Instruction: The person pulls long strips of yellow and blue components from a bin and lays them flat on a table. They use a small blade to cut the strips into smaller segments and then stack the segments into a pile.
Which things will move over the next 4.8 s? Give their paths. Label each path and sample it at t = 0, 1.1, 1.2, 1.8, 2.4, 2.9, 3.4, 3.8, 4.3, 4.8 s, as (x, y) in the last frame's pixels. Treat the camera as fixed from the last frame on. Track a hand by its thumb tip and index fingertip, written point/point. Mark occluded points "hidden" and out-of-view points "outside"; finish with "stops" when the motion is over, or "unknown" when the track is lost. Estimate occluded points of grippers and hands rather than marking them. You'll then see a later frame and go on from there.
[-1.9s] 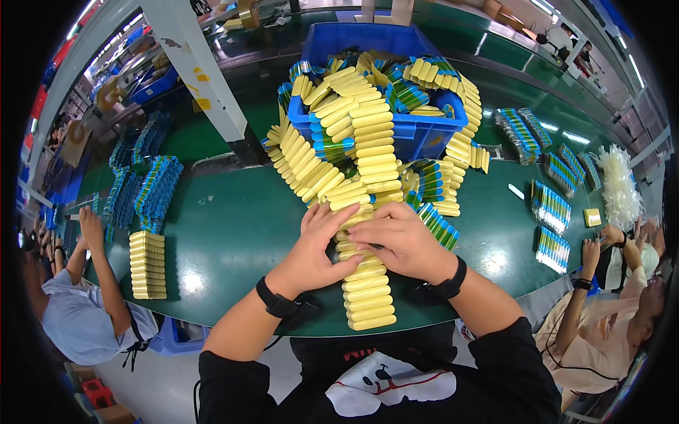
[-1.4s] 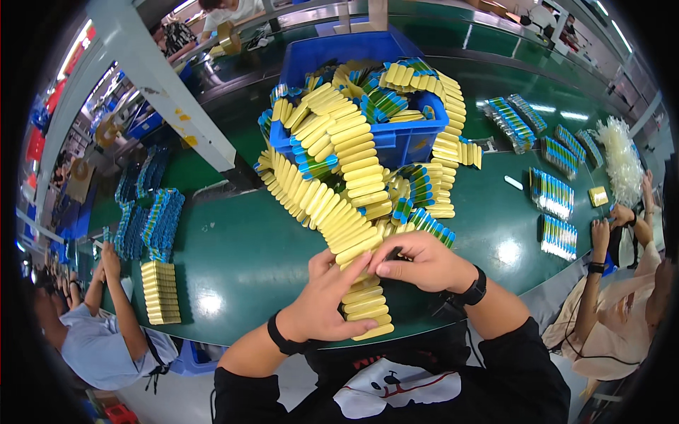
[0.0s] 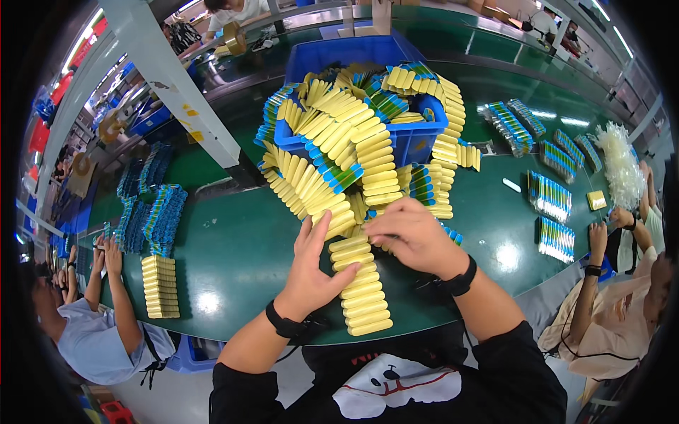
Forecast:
long yellow and blue strip: (313, 189) (339, 203) (340, 203) (322, 167) (371, 210) (372, 215) (351, 216) (347, 201) (351, 190) (290, 139)
small black blade: (371, 235) (408, 324) (407, 289) (403, 226) (398, 322) (399, 328) (409, 318) (409, 287) (407, 243) (329, 141)
left hand: (354, 267)/(327, 211) (355, 260)/(337, 206) (354, 261)/(336, 207) (353, 261)/(334, 204) (359, 271)/(351, 209) (362, 267)/(365, 222) (352, 262)/(351, 226) (351, 258)/(350, 220) (353, 278)/(359, 234) (371, 172)/(329, 113)
right hand: (376, 243)/(368, 233) (408, 339)/(401, 341) (399, 302)/(390, 304) (385, 236)/(382, 229) (393, 335)/(393, 340) (392, 342)/(394, 347) (405, 327)/(406, 330) (361, 258)/(353, 249) (392, 252)/(383, 246) (287, 178)/(298, 161)

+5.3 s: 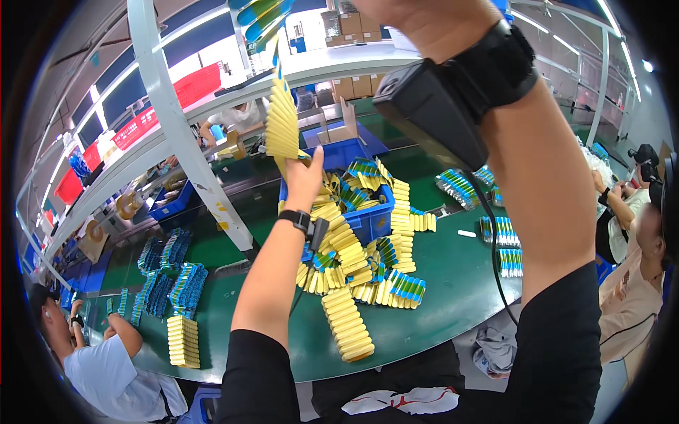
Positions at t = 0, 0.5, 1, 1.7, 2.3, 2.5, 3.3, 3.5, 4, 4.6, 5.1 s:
long yellow and blue strip: (281, 111) (342, 149) (330, 277) (326, 274) (320, 259) (323, 255) (331, 252) (334, 257) (332, 267) (326, 258) (319, 246)
small black blade: (397, 179) (509, 129) (384, 323) (372, 353) hidden hidden (391, 301) (397, 322) (383, 340) (362, 298) (377, 277)
left hand: (322, 148)/(298, 139) (268, 112)/(269, 103) (319, 227)/(320, 216) (340, 311)/(334, 276) (347, 311)/(339, 271) (353, 309)/(342, 268) (366, 318)/(357, 271) (356, 301)/(339, 258) (350, 318)/(342, 277) (350, 317)/(335, 271) (347, 318)/(332, 269)

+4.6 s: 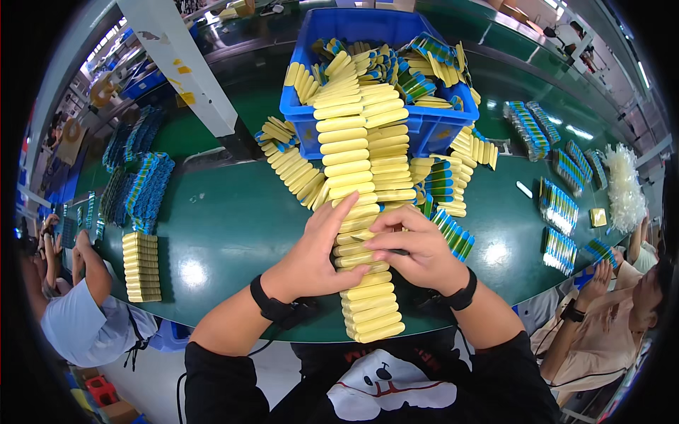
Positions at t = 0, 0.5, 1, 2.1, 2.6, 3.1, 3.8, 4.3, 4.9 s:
long yellow and blue strip: (348, 170) (340, 149) (363, 184) (336, 137) (366, 172) (365, 185) (358, 163) (360, 146) (398, 203)
small black blade: (394, 251) (423, 223) (408, 322) (416, 229) (422, 253) (409, 313) (392, 247) (422, 220) (409, 318)
left hand: (365, 269)/(358, 194) (361, 270)/(354, 189) (365, 279)/(357, 199) (371, 254)/(367, 192) (372, 302)/(386, 231) (359, 258)/(362, 208) (355, 263)/(358, 202) (361, 276)/(367, 210) (367, 279)/(372, 206)
right hand: (374, 258)/(367, 245) (403, 231)/(398, 223) (403, 334)/(395, 334) (398, 234)/(394, 226) (404, 270)/(399, 272) (402, 324)/(401, 328) (375, 249)/(367, 237) (406, 229)/(399, 223) (401, 338)/(399, 338)

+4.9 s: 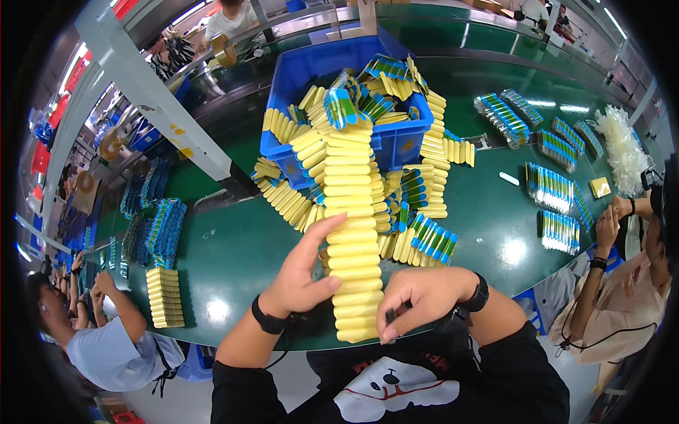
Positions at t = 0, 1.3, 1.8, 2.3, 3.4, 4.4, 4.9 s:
long yellow and blue strip: (350, 212) (336, 192) (306, 190) stops
small black blade: (393, 317) (386, 233) (416, 270) (370, 300) (303, 272) (298, 293) (298, 292)
stack of yellow strip segments: (356, 299) (356, 299) (356, 299) (316, 296) (216, 263) stops
left hand: (343, 282)/(345, 220) (349, 263)/(336, 216) (291, 276)/(278, 246) (348, 354)/(303, 300) (242, 266)/(194, 231) (222, 260)/(192, 230) (208, 245)/(195, 243)
right hand: (385, 335)/(386, 337) (375, 240)/(370, 236) (418, 260)/(409, 269) (374, 292)/(363, 300) (300, 264)/(293, 273) (292, 290)/(285, 295) (293, 290)/(286, 296)

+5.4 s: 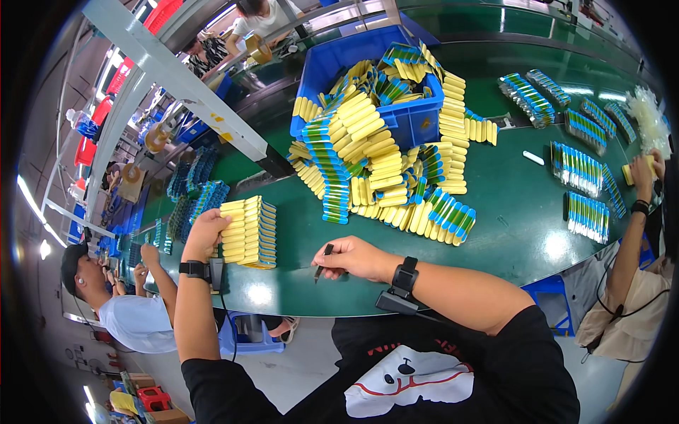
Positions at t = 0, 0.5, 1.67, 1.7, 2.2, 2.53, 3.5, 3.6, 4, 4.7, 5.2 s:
long yellow and blue strip: (331, 170) (331, 170) (305, 138) (304, 131) (313, 213) (333, 198) (279, 185) (295, 187) (315, 201) (315, 201) (329, 207)
small black blade: (323, 262) (327, 303) (410, 226) (412, 226) (414, 304) (393, 254) (273, 238) (292, 243) (332, 205) (399, 302) (394, 307)
short yellow strip segment: (239, 230) (291, 256) (370, 289) (370, 289) (370, 289) (370, 289) (370, 289) (370, 289) (370, 289) hidden hidden
left hand: (228, 216)/(229, 215) (282, 245)/(286, 228) (303, 156)/(307, 148) (287, 152)/(295, 142) (235, 303)/(285, 268) (284, 327)/(295, 332) (351, 331)/(371, 344) (372, 337)/(396, 331) (298, 312)/(370, 313) (360, 260)/(377, 242) (359, 266)/(327, 223)
right hand: (318, 258)/(314, 265) (321, 315)/(319, 315) (405, 228)/(399, 229) (405, 230)/(399, 232) (408, 311)/(399, 317) (407, 230)/(397, 240) (262, 243)/(279, 248) (281, 250)/(296, 254) (331, 193)/(324, 200) (387, 315)/(382, 314) (383, 309)/(382, 314)

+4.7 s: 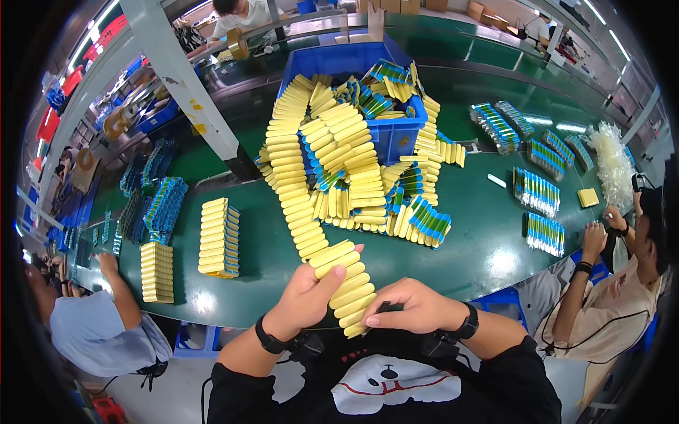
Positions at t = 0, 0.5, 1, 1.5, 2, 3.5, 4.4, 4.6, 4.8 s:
long yellow and blue strip: (297, 207) (304, 215) (301, 201) (306, 190) (315, 177) (314, 163) (320, 177) (318, 175) (321, 186)
small black blade: (381, 312) (369, 318) (367, 308) (368, 248) (392, 222) (397, 212) (373, 233) (380, 223) (381, 249)
left hand: (340, 270)/(354, 252) (329, 276)/(298, 230) (330, 278)/(317, 234) (326, 273)/(323, 227) (332, 265)/(336, 220) (342, 258)/(345, 208) (339, 261)/(342, 202) (339, 262)/(336, 202) (351, 295)/(355, 230)
right hand: (371, 324)/(363, 324) (359, 319)/(356, 325) (358, 310)/(357, 317) (361, 253)/(358, 256) (385, 221)/(382, 224) (390, 218)/(386, 215) (365, 241)/(360, 234) (374, 236)/(370, 230) (368, 260)/(362, 258)

